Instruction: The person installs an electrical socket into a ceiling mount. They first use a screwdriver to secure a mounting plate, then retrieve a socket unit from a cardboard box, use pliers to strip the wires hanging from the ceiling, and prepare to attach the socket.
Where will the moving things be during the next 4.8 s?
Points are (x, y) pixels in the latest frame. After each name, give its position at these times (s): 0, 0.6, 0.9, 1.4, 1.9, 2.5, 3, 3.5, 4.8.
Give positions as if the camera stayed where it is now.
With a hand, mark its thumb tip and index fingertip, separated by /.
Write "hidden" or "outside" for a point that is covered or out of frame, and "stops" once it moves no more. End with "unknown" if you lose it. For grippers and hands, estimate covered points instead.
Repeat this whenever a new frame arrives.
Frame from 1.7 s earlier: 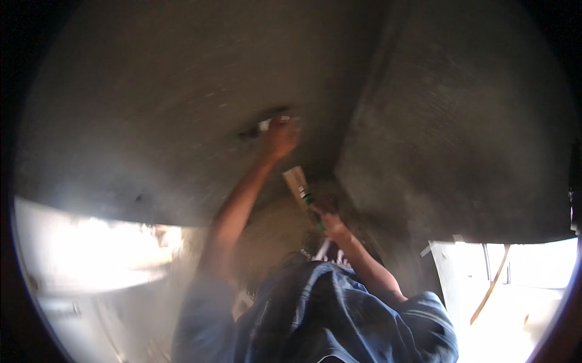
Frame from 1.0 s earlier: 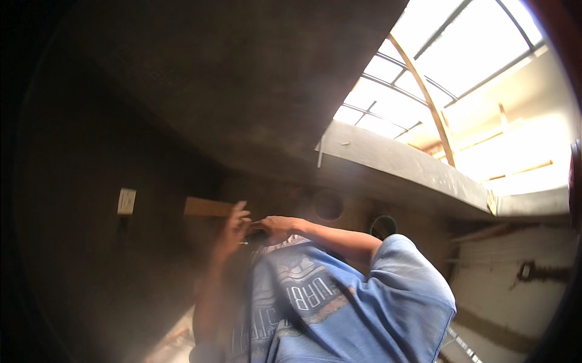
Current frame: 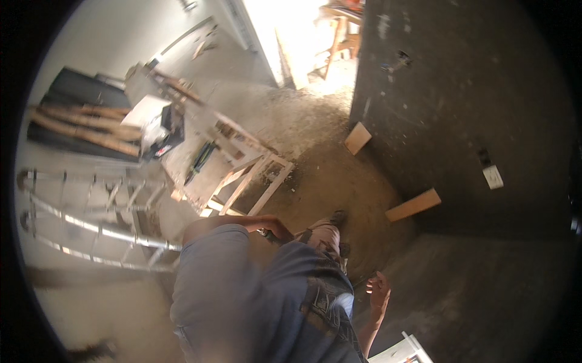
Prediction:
white square socket unit: hidden hidden (144, 134) hidden hidden hidden hidden (160, 125) (140, 143)
clear plastic wrapper: hidden (159, 130) (159, 130) (159, 130) (165, 124) (162, 128) (166, 122) (172, 118) (158, 134)
left hand: (292, 232)/(281, 228) (257, 236)/(257, 240) (245, 244)/(248, 247) (182, 220)/(187, 218) (167, 133)/(163, 128) (155, 122)/(153, 120) (155, 119)/(153, 120) (160, 118)/(157, 118) (137, 145)/(150, 128)
right hand: (377, 280)/(379, 274) (293, 163)/(294, 155) (172, 136)/(168, 132) (165, 117)/(159, 113) (163, 114)/(157, 111) (155, 129)/(154, 126) (176, 124)/(172, 122) (181, 127)/(180, 123) (151, 125)/(157, 121)

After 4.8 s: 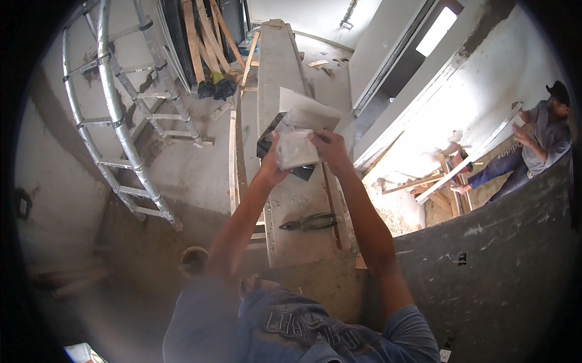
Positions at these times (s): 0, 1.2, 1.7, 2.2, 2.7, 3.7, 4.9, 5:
white square socket unit: (296, 150) (290, 164) (286, 179) (264, 202) (239, 178) (201, 210) (338, 236) (355, 255)
clear plastic wrapper: (296, 145) (288, 163) (295, 159) (303, 112) (284, 142) (300, 146) stops
white socket cover frame: (296, 150) (290, 166) (287, 179) (266, 201) (244, 174) (296, 137) hidden hidden
left hand: (274, 131)/(300, 131) (275, 167)/(296, 160) (264, 169)/(291, 163) (247, 186)/(270, 180) (225, 164)/(245, 156) (191, 208)/(204, 195) (312, 219)/(330, 223) (331, 237)/(344, 242)
right hand: (309, 136)/(311, 135) (299, 155)/(305, 155) (309, 128)/(315, 127) (319, 102)/(321, 99) (270, 150)/(269, 130) (255, 191)/(252, 184) (344, 222)/(339, 216) (357, 244)/(355, 238)

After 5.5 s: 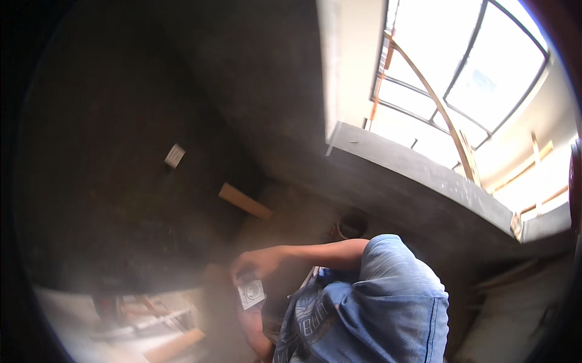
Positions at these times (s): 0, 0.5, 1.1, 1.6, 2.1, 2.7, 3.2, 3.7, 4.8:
white square socket unit: (251, 292) (292, 220) (279, 203) (305, 196) (304, 237) (308, 264) (311, 285) (313, 276) (314, 357)
red utility knife: hidden hidden hidden hidden hidden (315, 202) (327, 226) (312, 233) outside
left hand: (235, 297)/(241, 284) (283, 210)/(300, 216) (279, 193)/(284, 199) (302, 185)/(304, 190) (269, 252)/(270, 258) (301, 258)/(304, 260) (306, 280)/(309, 280) (303, 277)/(306, 276) outside
right hand: (242, 286)/(240, 285) (304, 204)/(297, 205) (341, 244)/(337, 249) (328, 188)/(327, 194) (310, 231)/(307, 231) (309, 241)/(314, 251) (331, 228)/(328, 226) (310, 234)/(310, 233) outside

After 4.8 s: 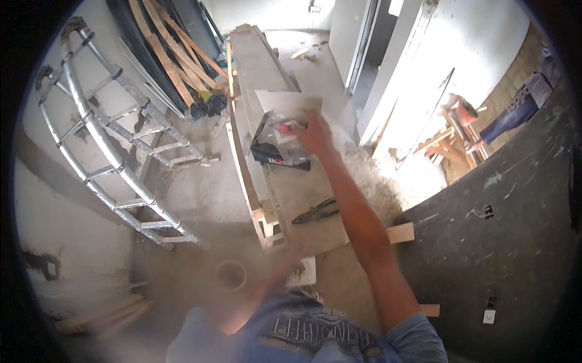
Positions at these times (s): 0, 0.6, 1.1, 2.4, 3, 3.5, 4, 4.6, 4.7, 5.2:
white square socket unit: (301, 271) (301, 189) (283, 171) hidden hidden hidden hidden hidden hidden hidden
green and black pliers: (316, 212) (316, 212) (310, 214) (368, 354) (470, 314) (480, 303) (481, 307) (479, 307) (478, 308) (478, 303)
blue-grey electrical wire: hidden hidden hidden (494, 316) (486, 299) (490, 293) (477, 293) (473, 293) (470, 294) (481, 295)
left hand: (297, 253)/(301, 250) (297, 176)/(297, 175) (281, 165)/(281, 158) (484, 286)/(484, 282) (481, 299)/(483, 296) (484, 290)/(482, 285) (485, 291)/(483, 294) (482, 292)/(481, 294) (479, 291)/(477, 293) (492, 288)/(490, 286)
right hand: (299, 123)/(301, 108) (335, 302)/(333, 301) (322, 221)/(315, 205) (361, 349)/(361, 349) (469, 307)/(468, 308) (482, 295)/(480, 295) (475, 307)/(475, 309) (473, 307)/(474, 309) (473, 308)/(473, 310) (473, 302)/(479, 304)

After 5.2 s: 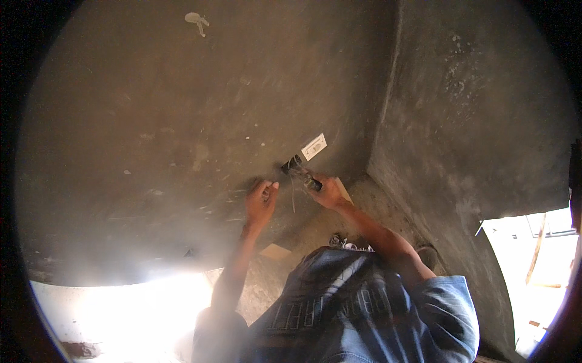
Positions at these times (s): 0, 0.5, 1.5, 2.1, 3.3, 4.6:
green and black pliers: (306, 179) (322, 186) (360, 222) (327, 221) (321, 173) (319, 164)
brown wire piece: hidden (304, 178) (334, 161) (331, 170) (332, 164) (327, 156)
left hand: (275, 185)/(274, 186) (279, 184)/(275, 185) (316, 163)/(312, 159) (316, 167)/(312, 162) (314, 164)/(313, 159) (319, 175)/(307, 163)
right hand: (307, 187)/(306, 169) (326, 193)/(320, 181) (351, 235)/(352, 233) (321, 228)/(320, 229) (315, 185)/(323, 181) (313, 176)/(319, 179)

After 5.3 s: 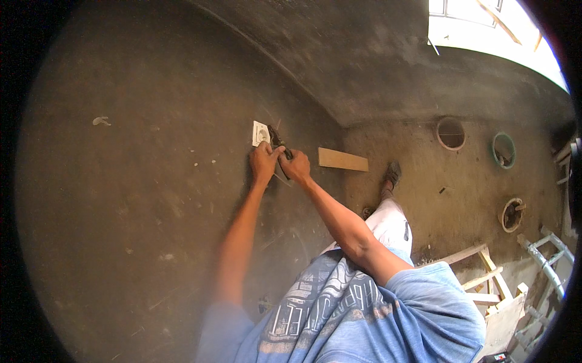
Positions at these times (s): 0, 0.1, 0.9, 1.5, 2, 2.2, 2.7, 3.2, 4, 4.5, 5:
green and black pliers: (280, 145) (284, 144) (282, 151) (288, 150) hidden hidden hidden (415, 210) (296, 164) (289, 125) (293, 130)
brown wire piece: (277, 125) (283, 124) (280, 132) (284, 123) (385, 149) (480, 222) hidden hidden hidden hidden hidden
blue-grey electrical wire: (283, 180) (283, 180) (283, 180) (283, 180) hidden hidden hidden hidden (258, 164) (274, 143) (277, 145)
left hand: (285, 149)/(270, 153) (283, 149)/(274, 153) (266, 152)/(266, 148) (288, 127)/(288, 124) (390, 148)/(387, 149) (479, 231)/(473, 229) (507, 351)/(501, 346) (350, 184)/(346, 185) (269, 172)/(263, 161) (267, 166)/(265, 161) (260, 167)/(265, 162)
right hand: (283, 153)/(289, 155) (284, 155)/(290, 155) (286, 161)/(291, 161) (288, 158)/(295, 159) (374, 202)/(377, 198) (398, 219)/(400, 215) (424, 227)/(423, 224) (411, 220)/(415, 223) (292, 178)/(296, 183) (288, 132)/(294, 138) (293, 138)/(299, 143)

